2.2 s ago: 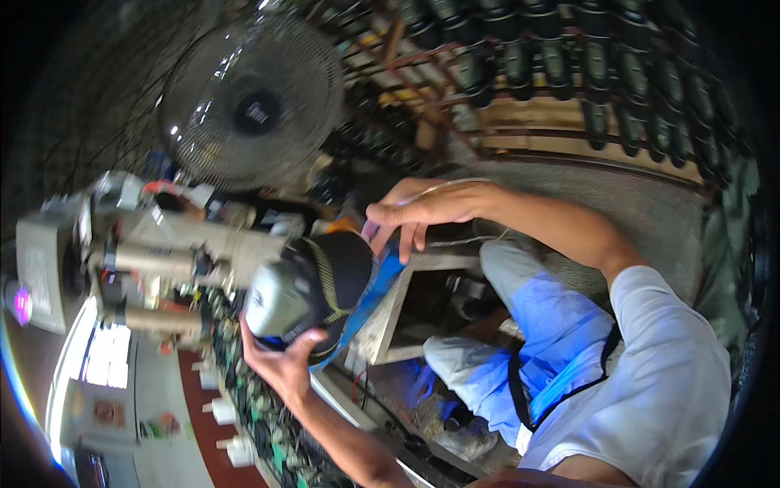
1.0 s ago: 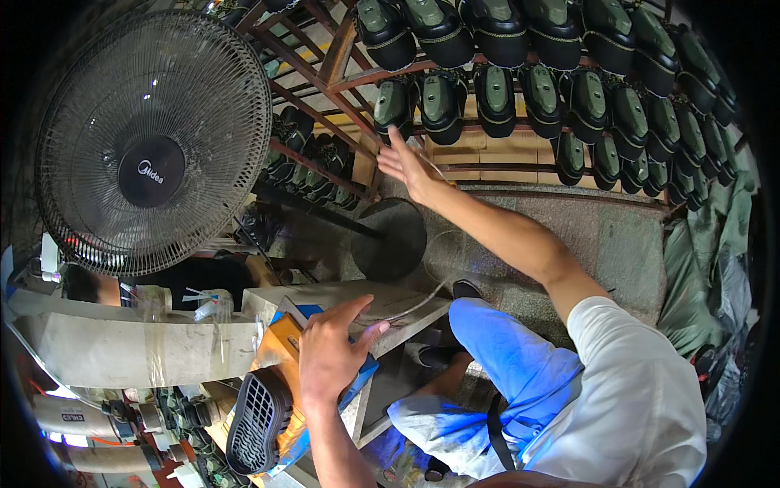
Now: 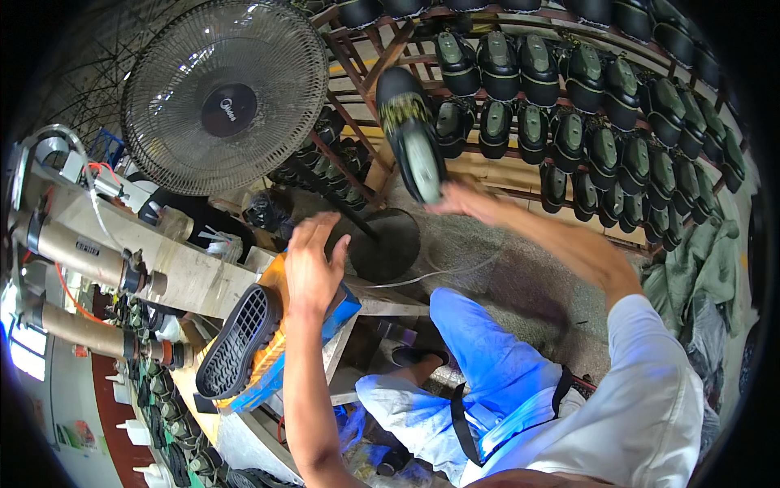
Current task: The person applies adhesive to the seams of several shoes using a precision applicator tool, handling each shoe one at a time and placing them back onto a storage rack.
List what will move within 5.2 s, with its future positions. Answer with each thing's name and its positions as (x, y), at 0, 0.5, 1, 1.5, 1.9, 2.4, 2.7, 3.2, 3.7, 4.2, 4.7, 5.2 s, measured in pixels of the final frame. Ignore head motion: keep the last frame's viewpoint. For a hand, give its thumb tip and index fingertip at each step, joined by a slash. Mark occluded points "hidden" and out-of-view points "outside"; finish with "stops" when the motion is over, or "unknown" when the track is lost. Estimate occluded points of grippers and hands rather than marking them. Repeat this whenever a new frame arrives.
black shoe on green last: (411, 134) (322, 383) (221, 342) (234, 321) (234, 323) (233, 328) (237, 321) (232, 326) (234, 324) (236, 341) (261, 337) (262, 326)
blue-tipped applicator pen with tube: hidden (338, 282) (270, 254) (263, 256) (262, 255) (261, 254) (261, 253) (261, 256) (265, 253) (285, 236) (317, 382) (315, 360)
orange and blue turntable platform: (290, 342) (290, 342) (290, 342) (290, 342) (290, 342) (290, 342) (290, 342) (290, 342) (290, 342) (259, 400) (300, 349) (303, 336)
black rubber sole: (239, 342) (239, 342) (260, 309) (263, 336) (255, 343) (255, 347) (256, 341) (256, 346) (258, 344) (263, 348) (286, 369) (282, 361)
left hand: (348, 244)/(337, 215) (287, 413)/(216, 390) (238, 400)/(182, 378) (242, 380)/(195, 351) (222, 381)/(197, 350) (224, 392)/(198, 356) (208, 349)/(200, 345) (223, 387)/(194, 358) (236, 394)/(194, 358) (252, 402)/(209, 385) (371, 360)/(347, 346) (384, 339)/(355, 329)
right hand: (444, 185)/(433, 182) (365, 323)/(339, 295) (284, 312)/(262, 267) (283, 307)/(259, 270) (280, 298)/(263, 272) (284, 299)/(264, 271) (283, 301)/(261, 272) (264, 290)/(258, 274) (267, 290)/(261, 273) (285, 249)/(276, 218) (335, 387)/(319, 383) (337, 365)/(314, 362)

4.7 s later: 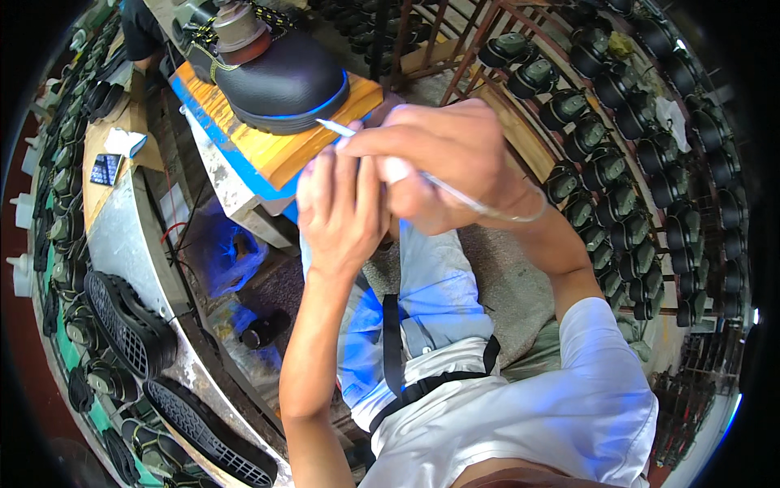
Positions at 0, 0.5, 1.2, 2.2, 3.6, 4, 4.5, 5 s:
black shoe on green last: (266, 71) (270, 65) (206, 86) (229, 52) (245, 45) (245, 60) (235, 50) (225, 44)
blue-tipped applicator pen with tube: (360, 138) (362, 115) (224, 149) (317, 88) (346, 54) (426, 34) (311, 58) hidden
orange and blue turntable platform: (278, 128) (284, 122) (253, 121) (259, 125) (273, 115) (265, 113) (304, 109) (304, 109)
black rubber sole: (278, 120) (281, 108) (225, 124) (233, 91) (261, 71) (255, 90) (237, 61) (237, 61)
left hand: (373, 181)/(364, 145) (397, 169)/(389, 134) (139, 166)/(130, 130) (189, 130)/(136, 121) (137, 175)/(147, 156) (134, 159)/(136, 144) (254, 202)/(241, 187) (223, 62)/(186, 17)
right hand: (387, 157)/(356, 143) (386, 139)/(360, 116) (236, 158)/(216, 148) (336, 96)/(315, 83) (359, 67)/(343, 53) (435, 40)/(412, 25) (266, 131)/(286, 75) (274, 82)/(289, 34)

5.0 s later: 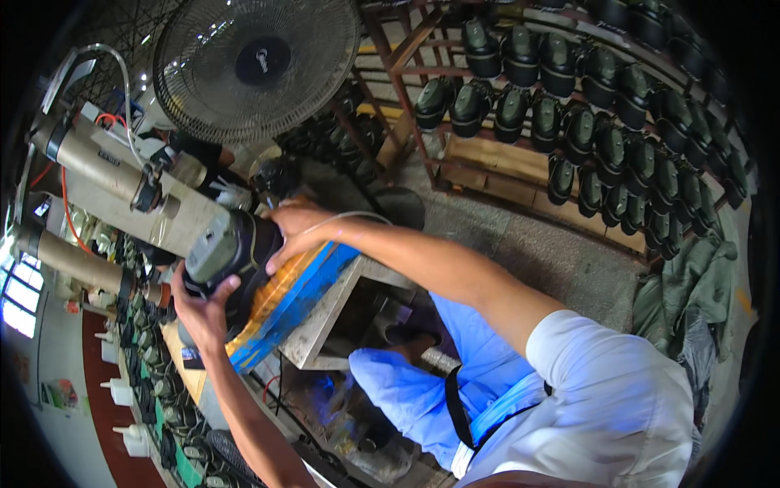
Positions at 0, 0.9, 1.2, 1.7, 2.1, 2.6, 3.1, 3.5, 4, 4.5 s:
black shoe on green last: (228, 266) (428, 101) (449, 38) (425, 46) stops
black shoe on green last: (522, 55) (522, 55) (522, 55) (506, 49) (510, 88) (307, 332) (224, 281) (231, 267) (222, 283) (226, 281)
blue-tipped applicator pen with tube: hidden hidden hidden hidden hidden (327, 209) (282, 201) hidden hidden hidden
orange and blue turntable platform: (286, 299) (291, 287) (296, 272) (286, 292) stops
black rubber sole: (242, 276) (242, 276) (242, 276) (242, 276) (242, 276) (242, 276) (263, 263) (260, 285) (250, 298) (252, 294)
left hand: (234, 281)/(191, 260) (356, 212)/(353, 196) (369, 198)/(362, 188) (355, 204)/(350, 197) (358, 196)/(351, 173) (264, 371)/(190, 346) (228, 341)/(181, 320) (240, 323)/(195, 308) (208, 344)/(188, 306) (209, 331)/(189, 305)
right hand: (275, 274)/(265, 228) (444, 124)/(429, 131) (455, 42)/(436, 65) (508, 45)/(500, 59) (515, 135)/(500, 141) (348, 245)/(320, 228) (285, 259)/(273, 220) (286, 253)/(270, 222) (285, 251)/(268, 218) (286, 250)/(267, 213)

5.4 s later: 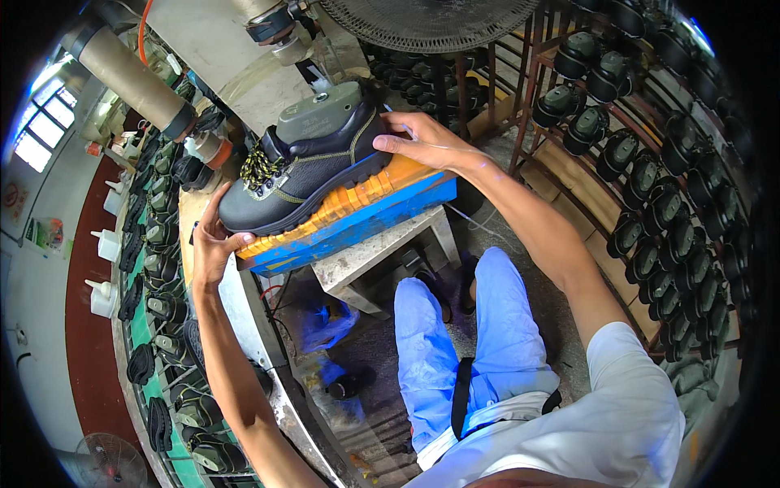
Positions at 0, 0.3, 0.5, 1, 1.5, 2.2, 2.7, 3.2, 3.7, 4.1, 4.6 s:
black shoe on green last: (305, 165) (305, 163) (307, 164) (304, 194) (354, 184) (328, 225) (298, 197) (309, 168) (321, 197) (315, 177) (317, 158)
blue-tipped applicator pen with tube: (389, 110) (392, 110) (392, 110) (463, 145) (414, 253) (370, 275) (328, 220) (393, 176) (364, 237) (327, 216) (374, 169)
orange and blue turntable platform: (347, 216) (347, 216) (347, 216) (352, 213) (363, 216) (349, 256) (339, 224) (340, 210) (354, 236) (347, 222) (360, 204)
black rubber sole: (322, 198) (322, 197) (322, 195) (332, 219) (365, 222) (340, 260) (310, 215) (323, 187) (341, 218) (313, 199) (330, 171)
left hand: (257, 238)/(230, 183) (257, 240)/(232, 183) (258, 240)/(235, 184) (295, 258)/(245, 242) (469, 250)/(445, 230) (352, 303)/(357, 294) (291, 258)/(239, 257) (283, 241)/(226, 227) (321, 301)/(323, 293) (249, 275)/(256, 255) (241, 260)/(248, 241)
right hand: (374, 145)/(365, 129) (376, 145)/(368, 130) (374, 143)/(366, 126) (472, 158)/(449, 138) (422, 275)/(409, 255) (386, 280)/(367, 270) (334, 228)/(320, 220) (401, 187)/(387, 177) (385, 242)/(357, 237) (339, 223)/(323, 216) (385, 179)/(370, 169)

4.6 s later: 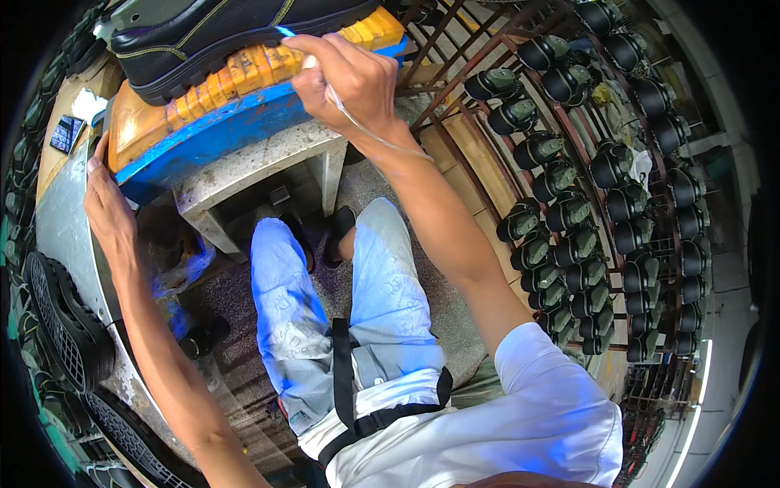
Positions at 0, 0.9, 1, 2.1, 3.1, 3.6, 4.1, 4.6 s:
black shoe on green last: (225, 37) (231, 17) (215, 14) (529, 155) (602, 130) stops
black shoe on green last: hidden hidden hidden (656, 196) (656, 196) (642, 205) (664, 250) (481, 264)
blue-tipped applicator pen with tube: (301, 48) (363, 71) (322, 64) hidden hidden hidden hidden (483, 223)
orange and blue turntable platform: (250, 110) (245, 93) (236, 93) (387, 71) (238, 103) (228, 98) (236, 99) (239, 108)
black rubber sole: (232, 60) (226, 66) (216, 76) (319, 16) stops
left hand: (91, 158)/(107, 135) (156, 208)/(146, 186) (197, 221)/(185, 193) (460, 185)/(504, 183) (398, 96)/(397, 80) (393, 92)/(390, 78) (415, 93)/(422, 77) (315, 199)/(312, 46)
right hand: (309, 65)/(297, 45) (343, 93)/(327, 70) (299, 98)/(297, 72) (444, 254)/(416, 190) (593, 135)/(553, 129) (627, 198)/(595, 192) (593, 236)/(570, 221) (477, 297)/(446, 244)

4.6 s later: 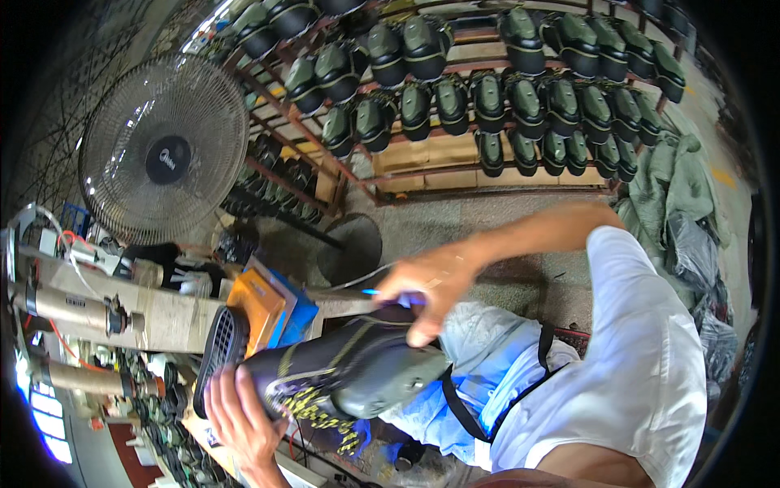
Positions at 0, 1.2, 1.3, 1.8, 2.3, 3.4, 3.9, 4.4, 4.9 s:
black shoe on green last: (347, 372) (203, 356) (205, 357) (202, 366) (206, 362) (206, 361) (219, 367) (235, 395) (217, 444)
blue-tipped applicator pen with tube: (384, 294) (233, 284) (225, 283) hidden hidden (228, 283) (293, 229) (274, 347) (271, 365)
orange and blue turntable platform: (266, 317) (266, 317) (266, 317) (266, 317) (266, 317) (266, 317) (251, 382) (289, 367) (281, 344)
black rubber sole: (221, 354) (237, 360) (238, 361) (237, 368) (240, 360) (237, 367) (244, 372) (267, 383) (261, 356)
left hand: (289, 404)/(234, 369) (233, 409)/(183, 390) (235, 410)/(184, 391) (220, 417)/(192, 393) (195, 388)/(195, 386) (218, 413)/(192, 394) (234, 416)/(212, 418) (321, 379)/(288, 377) (344, 332)/(304, 330)
right hand: (413, 348)/(392, 320) (249, 326)/(223, 298) (249, 328)/(223, 301) (245, 325)/(224, 303) (248, 326)/(225, 302) (230, 317)/(226, 303) (293, 222)/(284, 220) (289, 338)/(279, 343) (286, 365)/(268, 365)

